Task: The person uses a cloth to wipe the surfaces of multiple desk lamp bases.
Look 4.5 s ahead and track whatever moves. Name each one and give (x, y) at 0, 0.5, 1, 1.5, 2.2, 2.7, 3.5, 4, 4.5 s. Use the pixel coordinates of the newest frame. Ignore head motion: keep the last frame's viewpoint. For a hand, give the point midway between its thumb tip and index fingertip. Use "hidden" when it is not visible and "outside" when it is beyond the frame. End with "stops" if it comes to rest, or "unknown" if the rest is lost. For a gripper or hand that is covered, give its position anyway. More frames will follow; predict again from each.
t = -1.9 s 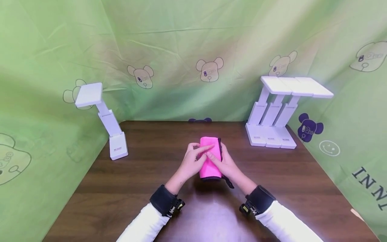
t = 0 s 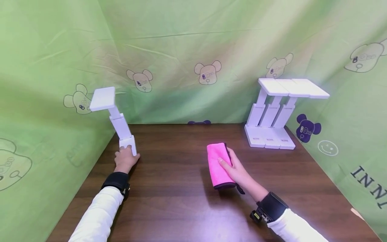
pink cloth with black trim: (220, 165) (220, 166) (222, 163) (209, 151) (205, 161) (215, 179) (204, 161) (210, 179) (209, 158)
white folding desk lamp: (120, 124) (159, 127) (198, 136) (204, 140) stops
left hand: (131, 154) (168, 158) (204, 174) (209, 181) (201, 173) stops
right hand: (222, 155) (222, 155) (224, 153) (213, 153) (204, 163) (213, 180) (204, 162) (208, 179) (208, 160)

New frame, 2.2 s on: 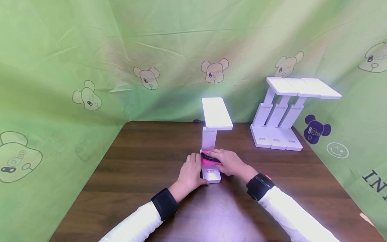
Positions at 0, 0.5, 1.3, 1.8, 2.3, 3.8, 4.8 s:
pink cloth with black trim: (210, 160) (221, 178) (209, 160) (215, 178) (214, 158) (220, 172) (230, 178)
right hand: (209, 162) (218, 179) (209, 161) (213, 179) (213, 159) (216, 175) (231, 177)

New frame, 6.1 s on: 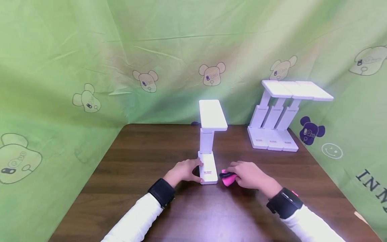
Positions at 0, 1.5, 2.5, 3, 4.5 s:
pink cloth with black trim: (229, 178) (225, 178) (220, 158) (221, 163) (220, 158)
right hand: (231, 177) (228, 176) (219, 148) (217, 155) (219, 149)

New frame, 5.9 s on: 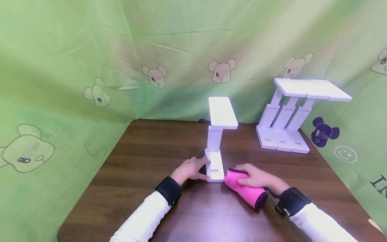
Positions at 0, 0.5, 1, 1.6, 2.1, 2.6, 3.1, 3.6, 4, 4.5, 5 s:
pink cloth with black trim: (245, 188) (229, 157) (230, 170) (241, 194) (217, 195) (231, 158) (229, 157) (228, 159) (230, 175) (242, 200) (203, 194)
right hand: (236, 175) (229, 149) (227, 158) (232, 183) (215, 195) (228, 150) (230, 146) (228, 150) (224, 163) (227, 190) (206, 196)

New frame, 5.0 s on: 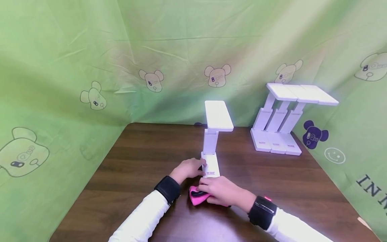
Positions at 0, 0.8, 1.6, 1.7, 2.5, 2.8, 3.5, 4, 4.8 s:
pink cloth with black trim: (200, 196) (230, 185) (201, 193) (200, 191) (235, 183) (211, 196) (209, 191) (235, 177) (202, 190)
right hand: (203, 197) (231, 188) (204, 197) (202, 195) (236, 187) (214, 199) (210, 194) (235, 182) (205, 192)

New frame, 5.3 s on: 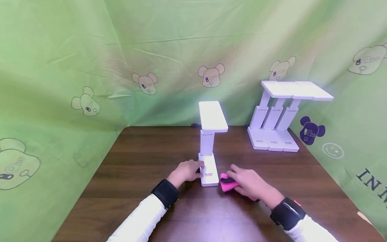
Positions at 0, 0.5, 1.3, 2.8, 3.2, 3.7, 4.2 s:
pink cloth with black trim: (229, 183) (223, 166) (212, 165) (194, 160) (192, 181) (188, 193) (189, 161)
left hand: (203, 176) (207, 157) (214, 154) (192, 151) (202, 169) (201, 185) (188, 152)
right hand: (230, 185) (225, 160) (222, 154) (210, 181) stops

